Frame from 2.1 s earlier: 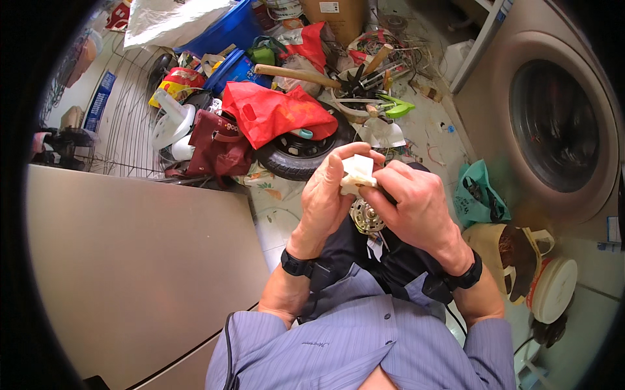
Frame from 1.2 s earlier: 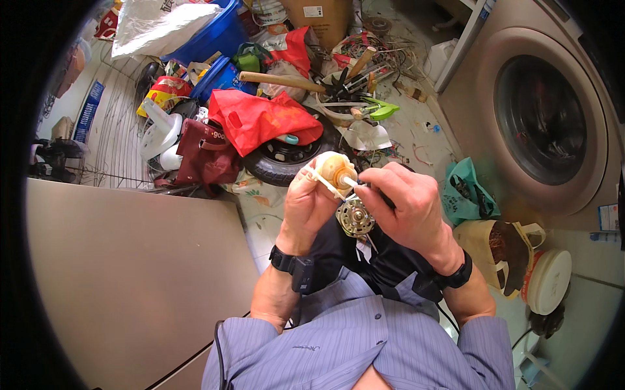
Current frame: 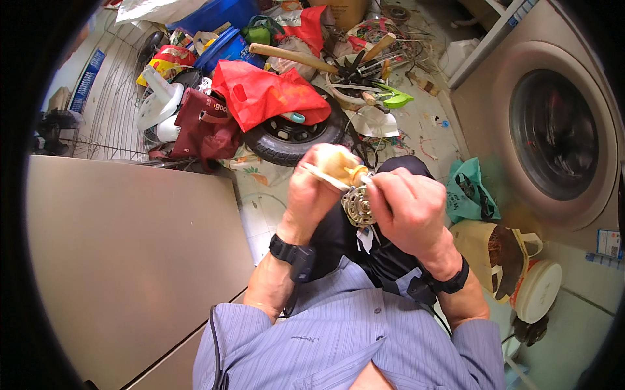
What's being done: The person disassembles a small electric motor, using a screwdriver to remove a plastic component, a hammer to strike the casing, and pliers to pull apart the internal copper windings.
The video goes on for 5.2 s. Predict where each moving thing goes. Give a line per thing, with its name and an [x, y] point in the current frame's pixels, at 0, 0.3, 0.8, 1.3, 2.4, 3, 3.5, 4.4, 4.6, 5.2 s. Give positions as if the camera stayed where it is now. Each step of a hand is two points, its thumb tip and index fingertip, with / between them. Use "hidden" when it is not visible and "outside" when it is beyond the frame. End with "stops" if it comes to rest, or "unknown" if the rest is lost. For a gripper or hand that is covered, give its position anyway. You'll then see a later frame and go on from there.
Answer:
cream plastic gearbox housing: [334, 170] [315, 160] [323, 165] [320, 164] [307, 169] [215, 154] hidden hidden hidden hidden
yellowish plastic gear on white shaft: [359, 175] [359, 170] [355, 174] [350, 175] [313, 169] hidden hidden hidden hidden hidden
black-handled screwdriver: [399, 195] [398, 196] [393, 200] [388, 200] hidden [376, 167] [382, 165] [454, 169] [462, 188] [481, 197]
left hand: [306, 156]/[322, 144] [299, 155]/[319, 140] [309, 158]/[326, 147] [310, 159]/[327, 153] [279, 155]/[305, 146] [194, 152]/[208, 149] [159, 108]/[166, 109] [266, 134]/[268, 123] [344, 223]/[352, 179] [362, 221]/[367, 180]
right hand: [372, 184]/[384, 190] [375, 178]/[383, 178] [371, 183]/[379, 182] [363, 184]/[370, 182] [326, 181]/[328, 169] [362, 159]/[364, 158] [367, 159]/[370, 156] [443, 154]/[452, 143] [462, 171]/[471, 168] [485, 182]/[495, 179]

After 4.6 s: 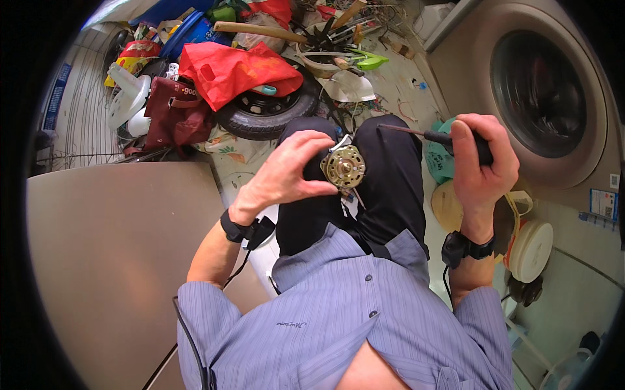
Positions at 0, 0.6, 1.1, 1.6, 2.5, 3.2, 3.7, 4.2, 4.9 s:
small brass-colored electric motor: [345, 167] [347, 167] [335, 151] [333, 147] [335, 138] [349, 153] [357, 164] [354, 172] [357, 174]
black-handled screwdriver: [451, 141] [472, 150] hidden hidden hidden hidden hidden hidden hidden
left hand: [329, 189]/[332, 143] [347, 186]/[348, 143] [346, 175]/[331, 127] [352, 168]/[332, 117] [308, 115]/[336, 118] [332, 125]/[357, 138] [342, 132]/[363, 148] [346, 141]/[370, 153] [351, 139]/[373, 159]
right hand: [449, 124]/[459, 119] [474, 134]/[486, 130] [419, 149]/[423, 141] [359, 180]/[370, 185] [365, 169]/[371, 169] [384, 129]/[384, 119] [369, 124]/[374, 130] [367, 128]/[371, 141] [373, 145]/[372, 147]

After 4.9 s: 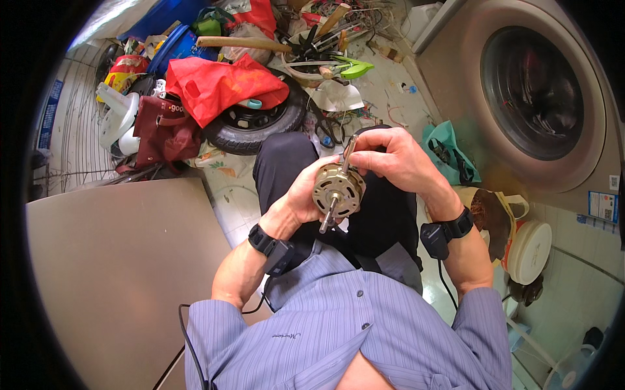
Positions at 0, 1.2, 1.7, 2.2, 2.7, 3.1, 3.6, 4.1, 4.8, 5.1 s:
small brass-colored electric motor: [339, 190] [320, 164] [318, 165] [316, 161] [305, 156] [305, 154] [312, 154] [331, 154] [346, 156] [341, 151]
black-handled screwdriver: hidden hidden [388, 176] [377, 174] [366, 171] [357, 169] [367, 172] [405, 162] [414, 148] [409, 130]
left hand: [333, 153]/[356, 173] [322, 162]/[305, 143] [328, 170]/[304, 144] [309, 153]/[299, 132] [285, 137]/[305, 137] [285, 131]/[309, 138] [284, 125]/[309, 131] [300, 130]/[328, 142] [309, 132]/[353, 150] [300, 133]/[342, 130]
right hand: [353, 160]/[352, 162] [363, 170]/[372, 170] [366, 179]/[366, 175] [365, 173]/[363, 163] [349, 181]/[355, 178] [347, 177]/[349, 168] [351, 174]/[356, 165] [383, 167]/[379, 143] [389, 158]/[385, 142] [379, 142]/[375, 128]

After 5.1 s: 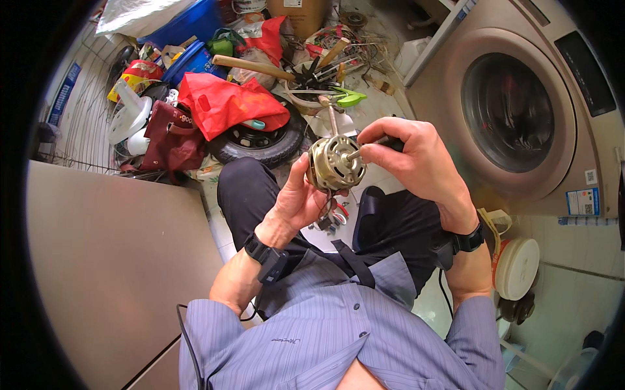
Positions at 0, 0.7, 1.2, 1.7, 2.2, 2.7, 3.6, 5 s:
small brass-colored electric motor: [336, 163] [341, 157] [351, 150] [341, 142] [342, 141] [347, 137] [348, 140] [291, 126]
black-handled screwdriver: [392, 142] [396, 177] [383, 162] [371, 150] [374, 152] [371, 150] [380, 146] [400, 148]
left hand: [301, 148]/[337, 149] [341, 177]/[337, 145] [348, 174]/[334, 140] [341, 157]/[328, 137] [341, 155]/[328, 132] [336, 149]/[326, 121] [324, 140]/[327, 122] [273, 121]/[292, 119]
right hand: [367, 152]/[365, 141] [379, 138]/[371, 138] [378, 136]/[371, 141] [373, 130]/[367, 132] [369, 128]/[366, 135] [378, 125]/[376, 133] [382, 130]/[380, 136] [397, 118]/[394, 129]

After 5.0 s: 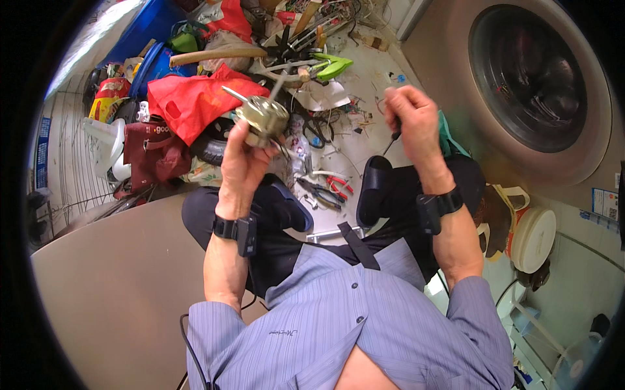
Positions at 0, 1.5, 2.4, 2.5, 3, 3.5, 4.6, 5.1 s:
small brass-colored electric motor: [263, 120] [228, 90] [206, 91] [201, 93] [211, 94] [224, 91] [194, 107] [204, 98]
black-handled screwdriver: [394, 135] [345, 145] stops
short wooden-handled claw hammer: [304, 19] [304, 19] [302, 25] [302, 18] [395, 81] [387, 139] hidden [381, 133]
long wooden-handled claw hammer: [225, 54] [225, 54] [225, 54] [225, 54] [225, 54] [225, 54] [223, 57] [303, 2]
left hand: [239, 122]/[263, 110] [218, 88]/[229, 83] [196, 90]/[208, 86] [192, 90]/[203, 86] [199, 94]/[211, 88] [215, 88]/[224, 86] [185, 105]/[196, 101] [194, 97]/[204, 95]
right hand: [389, 92]/[386, 105] [369, 116]/[372, 113] [323, 20]/[327, 22] [326, 15]/[330, 14] [394, 106]/[400, 113] [383, 160]/[386, 165] [231, 59]/[231, 52] outside

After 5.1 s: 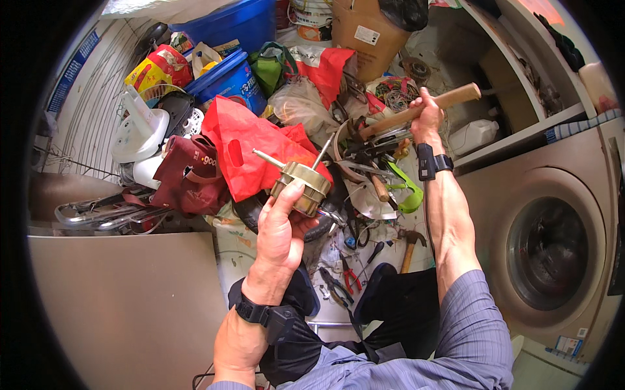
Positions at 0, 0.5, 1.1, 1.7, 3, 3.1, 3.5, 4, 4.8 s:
small brass-colored electric motor: [301, 188] [313, 184] [373, 212] [383, 225] [371, 256] [369, 255] [381, 252] [368, 249] [370, 250]
short wooden-handled claw hammer: [408, 253] [408, 253] [408, 253] [408, 253] [395, 253] [399, 252] [413, 251] [415, 217] [415, 242]
long wooden-handled claw hammer: [412, 113] [444, 110] [515, 221] [454, 224] [408, 263] stops
left hand: [294, 184]/[299, 180] [299, 180]/[310, 176] [353, 194]/[376, 199] [372, 209]/[386, 215] [366, 243]/[370, 247] [364, 243]/[368, 246] [378, 243]/[380, 248] [365, 240]/[366, 246] [373, 253]/[371, 248]
right hand: [421, 88]/[423, 95] [484, 100]/[473, 108] [532, 200]/[531, 207] [464, 221]/[465, 219] [394, 264]/[399, 263] [395, 265]/[399, 266] [409, 263]/[415, 262] [414, 237]/[419, 231] [414, 261]/[419, 257]

